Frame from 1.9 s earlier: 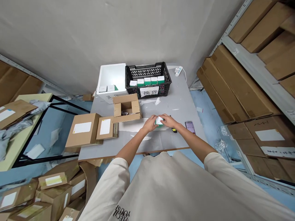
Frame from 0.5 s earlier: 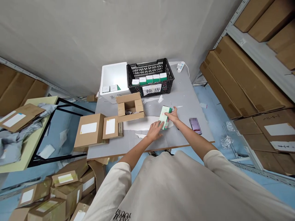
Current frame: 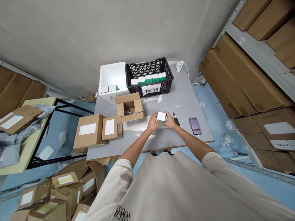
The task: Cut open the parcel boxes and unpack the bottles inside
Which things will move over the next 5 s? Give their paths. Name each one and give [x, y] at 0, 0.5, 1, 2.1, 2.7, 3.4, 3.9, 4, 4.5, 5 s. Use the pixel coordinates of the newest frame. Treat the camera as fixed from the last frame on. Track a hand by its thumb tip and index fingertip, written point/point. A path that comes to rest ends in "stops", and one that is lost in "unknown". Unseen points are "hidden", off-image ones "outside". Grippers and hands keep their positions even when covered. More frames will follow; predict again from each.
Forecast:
green and white product box: [161, 117] [163, 115] [161, 117] [166, 119] [161, 119] [156, 120] [156, 110] [156, 110] [153, 106] [153, 106]
pink bottle: hidden hidden hidden hidden [163, 117] [163, 113] [164, 105] [166, 105] [162, 113] [157, 112]
left hand: [159, 120]/[158, 112] [161, 122]/[160, 111] [162, 123]/[160, 114] [163, 122]/[166, 116] [162, 123]/[161, 120] [162, 121]/[159, 108] [159, 115]/[158, 103] [159, 115]/[157, 104] [166, 120]/[161, 112] [158, 114]/[154, 109]
right hand: [162, 123]/[163, 113] [162, 119]/[165, 115] [165, 122]/[160, 118] [168, 115]/[165, 114] [163, 120]/[166, 118] [162, 115]/[166, 111] [171, 102]/[172, 100] [171, 102]/[173, 100] [165, 107]/[166, 105] [160, 113]/[158, 112]

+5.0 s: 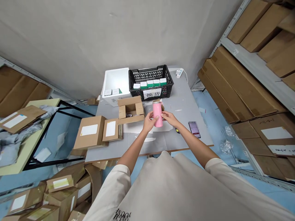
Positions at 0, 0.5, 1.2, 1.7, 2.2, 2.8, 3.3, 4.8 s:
green and white product box: [158, 102] [158, 102] [158, 102] [158, 102] [158, 102] [158, 102] [158, 102] [155, 112]
pink bottle: [158, 114] [158, 114] [159, 110] [158, 112] [157, 112] [155, 112] [154, 117] [160, 100]
left hand: [159, 116]/[155, 111] [161, 117]/[156, 110] [157, 114]/[155, 108] [158, 115]/[155, 108] [159, 115]/[155, 108] [152, 109]/[152, 109] [157, 118]/[151, 111] [157, 115]/[158, 110]
right hand: [161, 115]/[159, 114] [160, 114]/[161, 112] [161, 111]/[159, 110] [161, 112]/[162, 109] [160, 113]/[160, 109] [159, 112]/[157, 108] [157, 113]/[156, 108] [163, 97]/[166, 87]

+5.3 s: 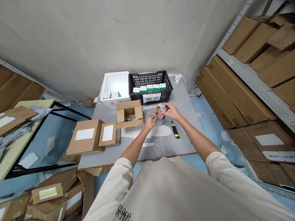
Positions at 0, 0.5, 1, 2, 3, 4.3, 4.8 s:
green and white product box: [159, 119] [159, 122] [159, 119] [160, 120] [161, 120] [165, 115] [131, 97]
pink bottle: [161, 112] [160, 118] [159, 120] hidden hidden hidden hidden
left hand: [156, 120]/[157, 118] [155, 122]/[157, 121] [155, 123]/[155, 123] [157, 125]/[159, 121] [157, 122]/[159, 119] [159, 121]/[161, 115] [127, 107]/[127, 97]
right hand: [163, 113]/[162, 105] [159, 122]/[161, 116] [159, 123]/[160, 117] [163, 120]/[164, 112] [165, 123]/[163, 120] [166, 119]/[167, 115] [133, 103]/[134, 97]

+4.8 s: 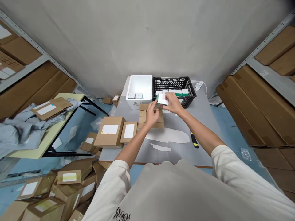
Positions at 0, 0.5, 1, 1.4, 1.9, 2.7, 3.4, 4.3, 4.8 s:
green and white product box: [162, 100] [143, 91] [143, 94] [144, 96] stops
open cardboard box: [152, 116] [152, 116] [152, 116] [152, 116] [152, 116] [153, 119] [158, 118] [139, 108] [96, 125]
left hand: [157, 109]/[158, 100] [141, 100]/[140, 91] [140, 101]/[141, 94] [141, 102]/[143, 98] [138, 106]/[140, 103] [139, 134]/[143, 122] [143, 122]/[143, 118] [113, 136]/[112, 129] [48, 163]/[42, 159]
right hand: [163, 105]/[165, 100] [146, 95]/[144, 91] [145, 97]/[144, 93] [145, 98]/[144, 96] [149, 102]/[146, 101] [164, 122]/[161, 118] [164, 124]/[165, 120] [146, 121]/[147, 114] [82, 132]/[83, 125]

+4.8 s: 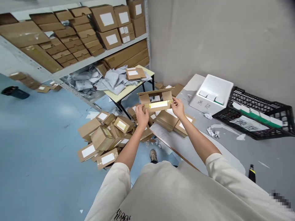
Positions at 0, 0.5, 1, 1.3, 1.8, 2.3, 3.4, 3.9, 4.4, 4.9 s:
small labeled cardboard parcel: [185, 125] [185, 125] [185, 125] [183, 125] [187, 131] [210, 150] [218, 152] stops
left hand: [146, 111]/[145, 106] [146, 113]/[147, 110] [178, 120]/[182, 117] [186, 129]/[188, 127] [189, 137]/[189, 132] [208, 149]/[211, 144] [219, 148]/[215, 143] [220, 148]/[216, 141] [218, 148]/[212, 142] [216, 150]/[212, 138]
right hand: [171, 103]/[171, 97] [168, 105]/[167, 104] [192, 120]/[192, 116] [195, 123]/[195, 119] [201, 132]/[200, 128] [226, 157]/[226, 155] [241, 161]/[242, 161] [241, 160]/[243, 155] [240, 161]/[241, 161] [238, 162]/[242, 155]

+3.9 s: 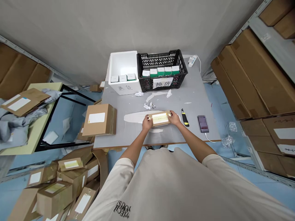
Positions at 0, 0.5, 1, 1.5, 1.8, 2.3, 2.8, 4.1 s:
small labeled cardboard parcel: [159, 119] [159, 118] [159, 119] [161, 116] [161, 116] [161, 116] [150, 115] [151, 116]
left hand: [152, 119]/[149, 115] [151, 120]/[147, 118] [152, 122]/[146, 114] [151, 115]/[148, 113] [151, 117]/[149, 114] [155, 118]/[157, 115] [146, 120]/[144, 116] [144, 120]/[142, 114]
right hand: [169, 117]/[169, 111] [168, 118]/[171, 116] [167, 120]/[169, 111] [171, 114]/[173, 113] [170, 115]/[172, 115] [171, 113]/[169, 113] [154, 117]/[156, 114] [161, 119]/[161, 118]

